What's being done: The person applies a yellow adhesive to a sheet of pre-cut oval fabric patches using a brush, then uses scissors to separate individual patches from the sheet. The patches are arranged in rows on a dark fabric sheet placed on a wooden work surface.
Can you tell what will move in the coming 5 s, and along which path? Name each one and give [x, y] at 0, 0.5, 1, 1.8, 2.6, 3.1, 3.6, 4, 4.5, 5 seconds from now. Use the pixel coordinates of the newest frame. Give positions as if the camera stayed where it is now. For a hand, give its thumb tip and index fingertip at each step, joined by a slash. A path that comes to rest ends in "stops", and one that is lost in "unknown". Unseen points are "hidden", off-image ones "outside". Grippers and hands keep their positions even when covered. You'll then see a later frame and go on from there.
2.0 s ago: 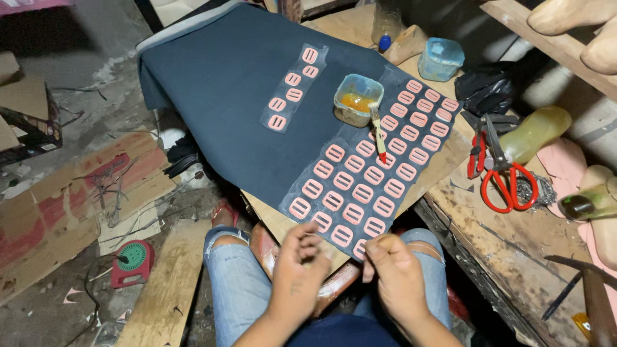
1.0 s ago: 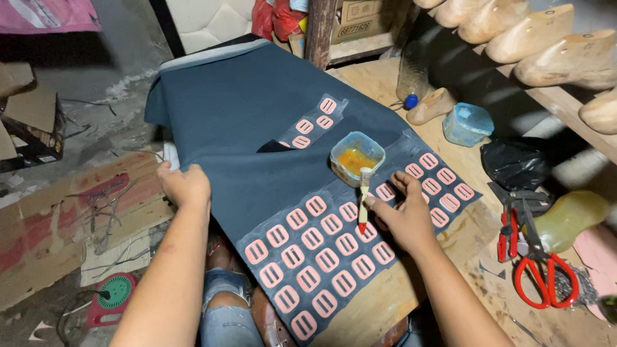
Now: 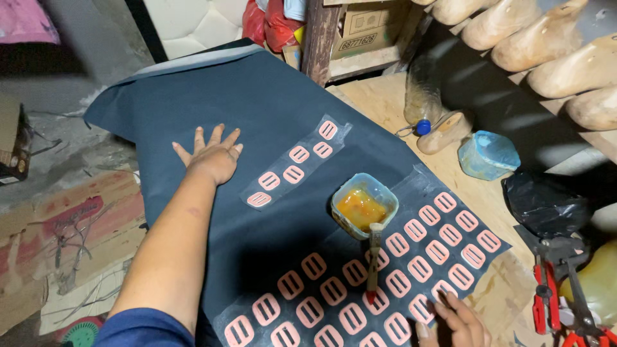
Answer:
large dark fabric sheet with pink oval patches: [294, 202] [294, 216] [294, 216] [294, 216] [294, 216] [294, 216] [288, 230] [292, 214] [279, 177] [278, 184]
dark fabric strip with pink patches: [296, 165] [295, 164] [297, 166] [303, 168] hidden outside outside outside stops
blue plastic glue container: [364, 206] [364, 206] [364, 206] [364, 206] [364, 206] [364, 206] [364, 206] [359, 206] [345, 161] [337, 161]
small brush with red tip: [373, 264] [373, 264] [373, 264] [373, 264] [373, 264] [373, 264] [373, 264] [367, 262] [348, 215] [341, 206]
left hand: [241, 145]/[239, 127] [248, 180]/[235, 176] [253, 185]/[216, 176] [267, 169]/[259, 167] outside outside [188, 251]/[188, 250] [190, 210]/[148, 188] [174, 142]/[130, 113] outside
right hand: [419, 317]/[437, 303] [408, 321]/[427, 303] [413, 325]/[431, 310] [408, 325]/[426, 311] outside outside outside [416, 191]/[429, 173] [387, 113]/[397, 98] [481, 321]/[479, 324]

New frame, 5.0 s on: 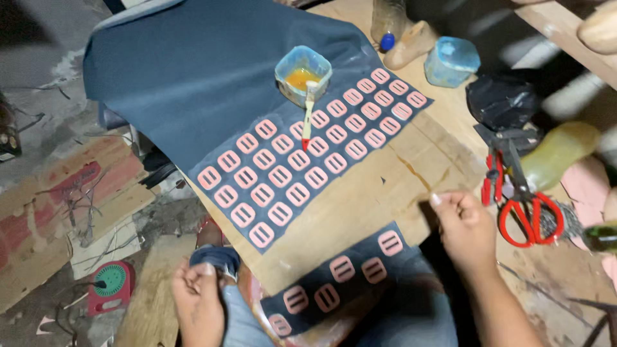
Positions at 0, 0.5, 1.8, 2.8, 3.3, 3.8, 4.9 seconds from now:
dark fabric strip with pink patches: [337, 281] outside [553, 270] [394, 269] [390, 265] [385, 261] [382, 249]
red-handled scissors: [523, 199] [523, 199] [540, 286] [361, 315] [360, 319] [362, 323] [352, 319]
left hand: [209, 268]/[190, 258] [274, 311]/[275, 300] [445, 203]/[440, 180] [321, 279]/[315, 264] [320, 288]/[317, 271] [319, 290]/[317, 273] [302, 302]/[298, 283]
right hand: [437, 200]/[436, 204] [402, 251]/[415, 233] [508, 316]/[527, 291] [366, 333]/[357, 334] [362, 337]/[356, 336] [363, 337]/[357, 337] [356, 333]/[343, 331]

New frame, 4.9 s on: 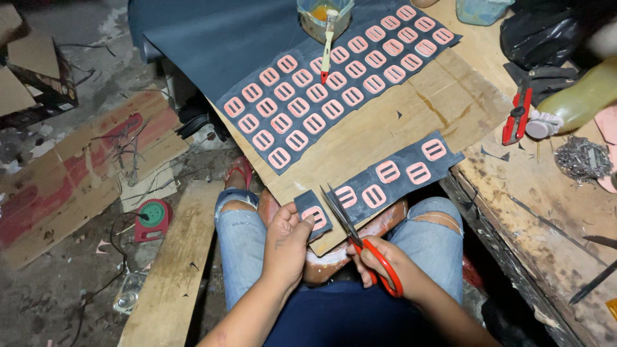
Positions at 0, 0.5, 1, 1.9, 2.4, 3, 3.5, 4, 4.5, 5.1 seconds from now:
dark fabric strip with pink patches: [389, 180] [389, 180] [389, 180] [389, 180] [389, 180] [389, 180] [399, 172] [397, 172] [395, 171] [391, 180]
red-handled scissors: [359, 242] [399, 217] [423, 205] [410, 211] [403, 269] [405, 271] [424, 258] [431, 247] [407, 259] [381, 251]
small fabric piece with one pink patch: [313, 218] [360, 261] [370, 227] [381, 128] stops
left hand: [312, 217]/[310, 203] [353, 263]/[349, 225] [341, 238]/[345, 218] [321, 218]/[317, 200] [323, 209]/[317, 191] [322, 200]/[327, 198] [350, 198]/[353, 198] [346, 193]/[350, 186] [334, 189]/[343, 181] [345, 211]/[340, 193]
right hand: [361, 252]/[350, 253] [375, 250]/[380, 223] [393, 230]/[390, 212] [411, 226]/[403, 219] [406, 279]/[398, 288] [410, 280]/[400, 287] [429, 273]/[413, 268] [429, 259]/[416, 250] [413, 272]/[398, 268] [384, 264]/[374, 265]

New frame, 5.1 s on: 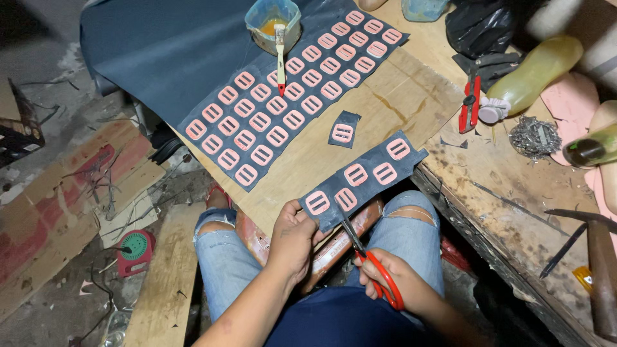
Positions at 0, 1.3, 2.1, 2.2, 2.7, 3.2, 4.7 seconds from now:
red-handled scissors: [362, 252] [361, 256] [352, 242] [353, 242] [352, 244] [369, 231] [375, 220]
small fabric piece with one pink patch: hidden hidden hidden hidden [304, 224] [312, 230] [338, 252]
left hand: [319, 218]/[313, 200] [314, 228]/[312, 208] [326, 235]/[327, 213] [323, 235]/[325, 214] [303, 238]/[303, 216] [307, 250]/[311, 226] [331, 254]/[336, 236]
right hand: [367, 264]/[358, 266] [363, 268]/[356, 271] [358, 251]/[345, 255] [360, 248]/[348, 258] [360, 253]/[348, 259] [361, 268]/[353, 242] [355, 255]/[356, 231]

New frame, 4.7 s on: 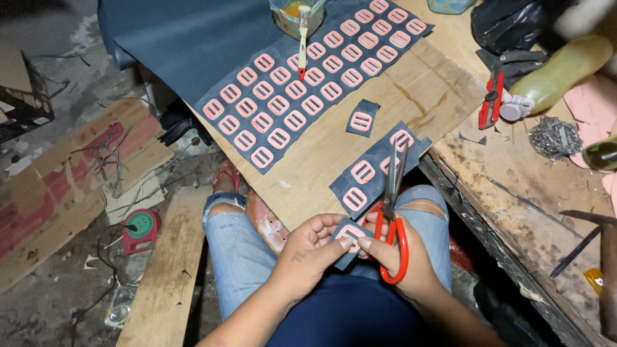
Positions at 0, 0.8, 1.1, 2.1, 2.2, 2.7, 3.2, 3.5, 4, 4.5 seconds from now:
red-handled scissors: [389, 210] [363, 241] [365, 242] [380, 244] [373, 246] [365, 240] [368, 241] [376, 247] [386, 254] [394, 246]
small fabric piece with one pink patch: [351, 239] [331, 219] [333, 220] [321, 205] [319, 198] [328, 208] [332, 209] [332, 213] stops
left hand: [345, 241]/[350, 224] [334, 218]/[325, 196] [335, 220]/[326, 197] [319, 201]/[313, 190] [315, 197]/[306, 184] [332, 212]/[324, 200] [334, 213]/[327, 201] [335, 216]/[329, 204] [335, 223]/[333, 210] [337, 219]/[330, 203]
right hand: [367, 244]/[368, 220] [361, 259]/[349, 247] [362, 259]/[351, 246] [383, 259]/[363, 246] [376, 262]/[356, 248] [365, 257]/[351, 244] [367, 256]/[354, 243] [375, 261]/[365, 253] [391, 268]/[379, 265] [400, 261]/[379, 254]

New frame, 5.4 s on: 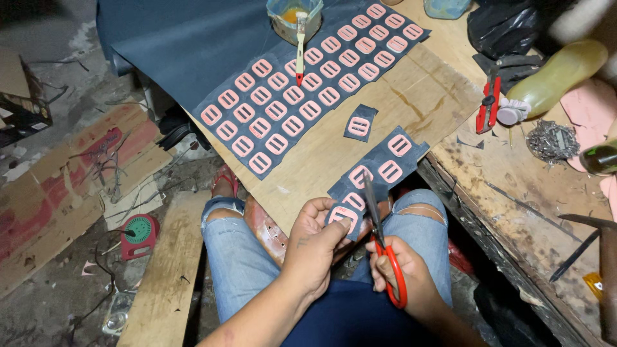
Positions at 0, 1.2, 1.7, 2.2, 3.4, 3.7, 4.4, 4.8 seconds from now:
dark fabric strip with pink patches: [376, 173] [376, 173] [376, 173] [376, 173] [376, 173] [377, 173] [423, 112] [423, 112]
red-handled scissors: [381, 243] [375, 246] [381, 251] [391, 257] [486, 157] stops
small fabric piece with one pink patch: [343, 221] [350, 218] [347, 220] [345, 224] [281, 216] [277, 224] [300, 233] [310, 267]
left hand: [344, 224]/[337, 208] [348, 215]/[337, 197] [346, 218]/[335, 193] [345, 224]/[337, 195] [282, 217]/[266, 205] [272, 224]/[266, 218] [300, 236]/[274, 213] [310, 271]/[287, 222]
right hand: [378, 255]/[366, 246] [372, 262]/[360, 246] [382, 267]/[368, 256] [391, 273]/[383, 268] [446, 181]/[457, 169] [408, 168]/[423, 154] [386, 184]/[383, 175] [328, 269]/[323, 242]

